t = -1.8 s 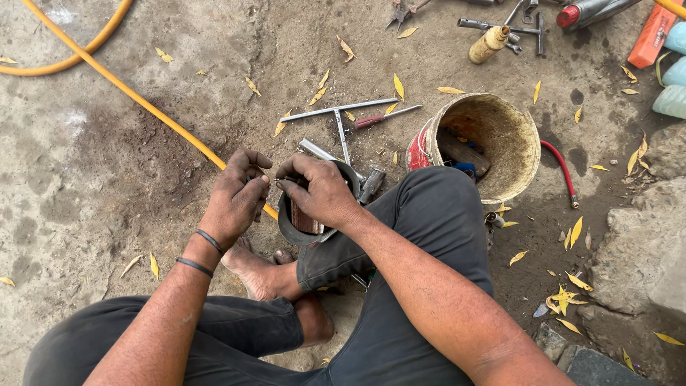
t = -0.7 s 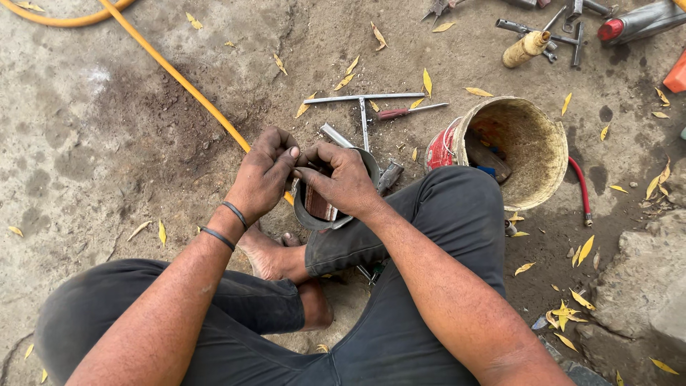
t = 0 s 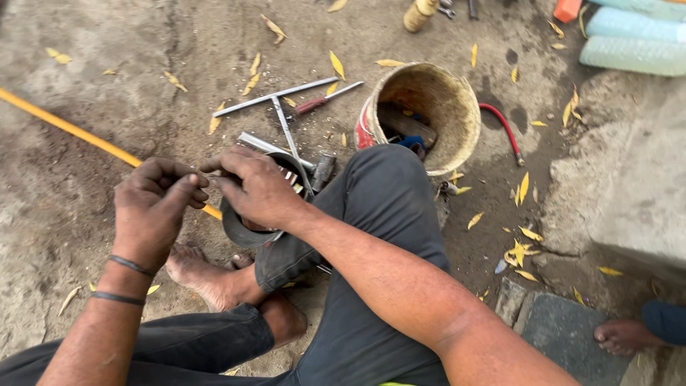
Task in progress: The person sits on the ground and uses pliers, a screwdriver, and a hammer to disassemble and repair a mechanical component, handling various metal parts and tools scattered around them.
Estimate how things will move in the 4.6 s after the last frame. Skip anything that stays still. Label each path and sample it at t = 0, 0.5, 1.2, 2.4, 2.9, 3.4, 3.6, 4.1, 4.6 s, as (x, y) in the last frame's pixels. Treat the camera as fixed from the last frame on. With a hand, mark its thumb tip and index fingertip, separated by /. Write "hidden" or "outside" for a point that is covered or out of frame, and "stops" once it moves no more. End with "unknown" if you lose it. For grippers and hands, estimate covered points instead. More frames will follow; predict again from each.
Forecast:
ribbed grey metal tool can: (265, 200) (265, 200) (263, 208) (302, 15) stops
long yellow air hose: (75, 130) (75, 130) (75, 130) (75, 130) (75, 130) (75, 130) (75, 130) (75, 130) outside
small metal pin: (204, 175) (207, 180) hidden hidden (275, 129) hidden hidden hidden hidden
left hand: (192, 177)/(191, 175) (199, 177)/(202, 175) (243, 212)/(217, 202) (276, 86)/(281, 91) (247, 113)/(269, 126) (232, 171)/(234, 161) (220, 151)/(215, 130) (236, 221)/(237, 214) (93, 177)/(68, 155)
right hand: (218, 181)/(209, 168) (213, 187)/(220, 175) (237, 145)/(240, 142) (312, 89)/(314, 91) (271, 140)/(271, 120) (262, 139)/(267, 128) (261, 141)/(264, 133) (259, 136)/(261, 132) (238, 190)/(236, 173)

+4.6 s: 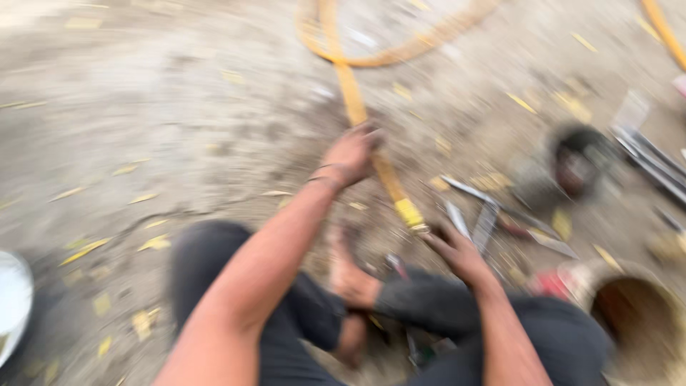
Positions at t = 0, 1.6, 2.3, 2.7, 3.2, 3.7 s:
long yellow air hose: (357, 113) (438, 53) stops
left hand: (375, 160)/(380, 142) (191, 238)/(189, 234) (384, 263)/(371, 251) (397, 286)/(379, 262) (442, 311)/(402, 263) (474, 314)/(455, 279)
right hand: (424, 238)/(427, 227) outside outside outside (540, 385)/outside outside

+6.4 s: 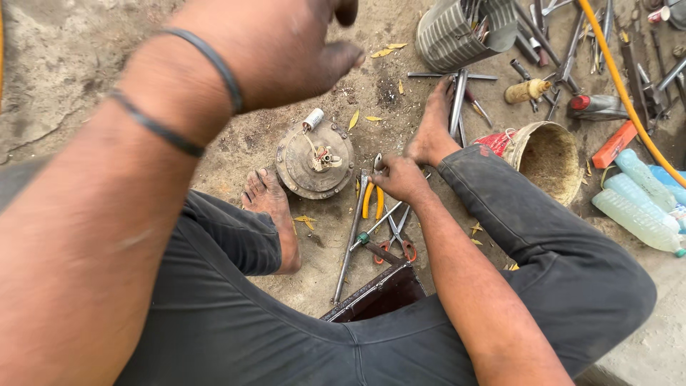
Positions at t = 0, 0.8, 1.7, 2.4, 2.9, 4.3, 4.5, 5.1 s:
yellow-handled pliers: (374, 191) (372, 182) (401, 149) (351, 171) (352, 180) (362, 175) (357, 184) (344, 190)
round grey fan motor: (315, 160) (322, 161) (326, 156) stops
white cylindrical capacitor with connector: (313, 119) (313, 118) (300, 196) hidden hidden (307, 170) (311, 170) (297, 181)
small white plastic ring clamp: (328, 160) (330, 161) (334, 151) (334, 154) (331, 160) (393, 115) stops
left hand: (352, 55)/(337, 23) (307, 166)/(325, 151) (325, 171)/(315, 149) (329, 167)/(325, 154) (324, 167)/(324, 157) (300, 158)/(295, 153) (300, 163)/(306, 158) (329, 164)/(310, 162)
right hand: (364, 177)/(375, 166) (370, 196)/(381, 184) (392, 153)/(388, 155) (338, 175)/(348, 183) (335, 179)/(345, 183) (346, 189)/(354, 187) (345, 197)/(352, 196) (337, 212)/(336, 203)

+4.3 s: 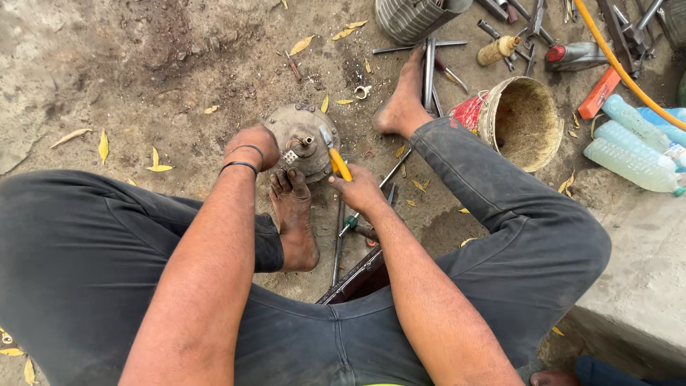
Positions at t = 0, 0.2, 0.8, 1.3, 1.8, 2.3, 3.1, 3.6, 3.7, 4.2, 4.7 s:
yellow-handled pliers: (336, 157) (333, 167) (321, 175) (315, 172) (318, 176) (310, 182) (310, 179) (311, 165) (311, 166) (306, 164) (302, 171)
white cylindrical capacitor with connector: (281, 160) (284, 159) (272, 172) (262, 183) hidden hidden hidden (269, 187) (268, 185) hidden hidden
left hand: (273, 150)/(267, 145) (273, 154)/(279, 149) (302, 151)/(285, 152) (295, 155)/(288, 166) (294, 153)/(279, 157) (301, 147)/(289, 148) (293, 148)/(287, 154) (296, 155)/(290, 170) (294, 155)/(292, 170) (294, 168)/(281, 170) (278, 157)/(262, 151)
right hand: (321, 173)/(330, 170) (322, 182)/(331, 180) (316, 197)/(316, 189) (304, 185)/(305, 185) (308, 187)/(312, 186) (295, 195)/(324, 195) (300, 195)/(293, 189) (297, 164)/(298, 161) (300, 167)/(305, 165) (311, 180)/(329, 156) (305, 186)/(320, 181)

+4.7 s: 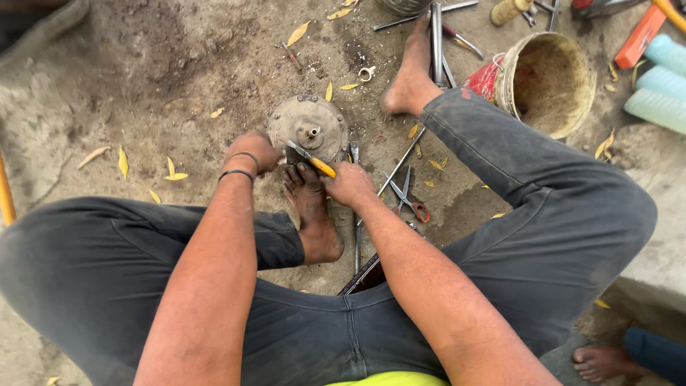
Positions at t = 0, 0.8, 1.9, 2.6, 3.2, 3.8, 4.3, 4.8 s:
yellow-handled pliers: (314, 162) (343, 180) (343, 180) (343, 180) (328, 173) (348, 160) stops
left hand: (287, 151)/(271, 147) (301, 113)/(302, 116) (297, 150)/(287, 145) (314, 138)/(310, 132) (311, 137)/(314, 131) stops
right hand: (316, 178)/(332, 171) (302, 155)/(309, 118) outside/(665, 50) (381, 164)/(386, 148) (337, 188)/(343, 181) (339, 175)/(346, 177) (339, 183)/(338, 170) (338, 180)/(344, 179)

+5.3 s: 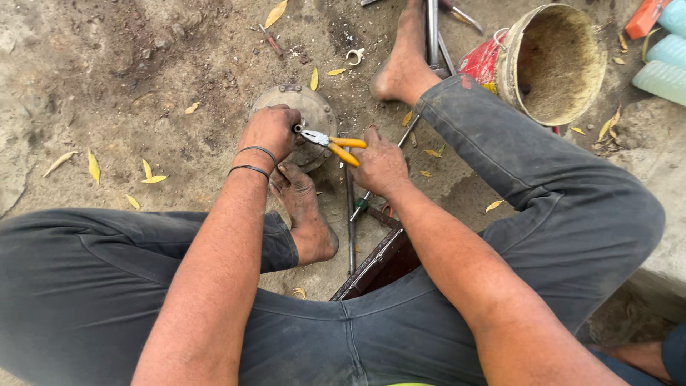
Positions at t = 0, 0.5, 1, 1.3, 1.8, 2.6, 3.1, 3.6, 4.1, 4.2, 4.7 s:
yellow-handled pliers: (333, 144) (345, 147) (352, 149) (355, 127) (358, 134) (356, 109) (351, 155) (336, 157) (332, 155) (330, 153) (336, 150)
round grey fan motor: (293, 128) (292, 128) (285, 127) (290, 129) (290, 129) (320, 133) (322, 133) (319, 125) stops
left hand: (293, 128)/(301, 121) (304, 129)/(303, 121) (305, 126)/(308, 123) (300, 132)/(300, 126) (305, 121)/(283, 119) (321, 117)/(297, 119) (314, 128)/(308, 132) (310, 117)/(304, 129) stops
right hand: (345, 167)/(349, 153) (347, 166)/(358, 156) (353, 164)/(364, 152) (364, 150)/(369, 142) (365, 157)/(369, 148) (359, 132)/(356, 135) (354, 173)/(354, 174) (345, 173)/(342, 180) (347, 163)/(343, 179) (347, 157)/(345, 177) (351, 178)/(358, 164)

